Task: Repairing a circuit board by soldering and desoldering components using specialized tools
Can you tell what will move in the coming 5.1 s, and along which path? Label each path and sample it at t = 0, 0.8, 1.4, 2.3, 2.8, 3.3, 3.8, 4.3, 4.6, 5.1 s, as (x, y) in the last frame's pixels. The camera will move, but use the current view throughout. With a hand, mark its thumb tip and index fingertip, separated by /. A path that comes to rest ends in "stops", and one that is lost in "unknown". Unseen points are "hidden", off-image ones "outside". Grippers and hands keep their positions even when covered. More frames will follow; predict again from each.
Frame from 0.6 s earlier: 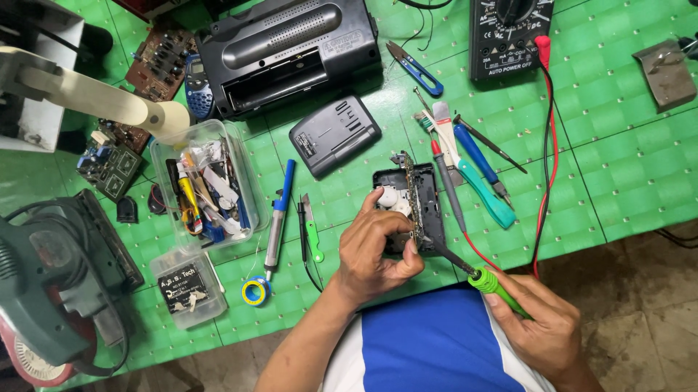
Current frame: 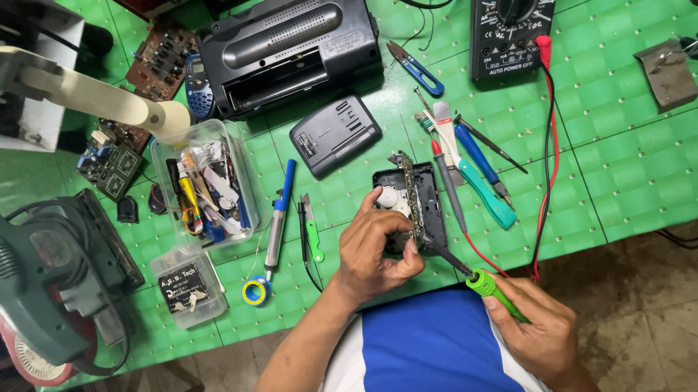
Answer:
green-handled soldering iron: (482, 283) (484, 283) (484, 283) (484, 282) (486, 284) (483, 282) (494, 282) stops
right hand: (489, 295)/(486, 274) (489, 294)/(491, 273) (490, 297)/(491, 274) (490, 295)/(491, 273) (491, 296)/(492, 272) (488, 295)/(489, 272) (502, 295)/(504, 271) (497, 294)/(497, 270) (504, 293)/(506, 270) (501, 295)/(504, 272)

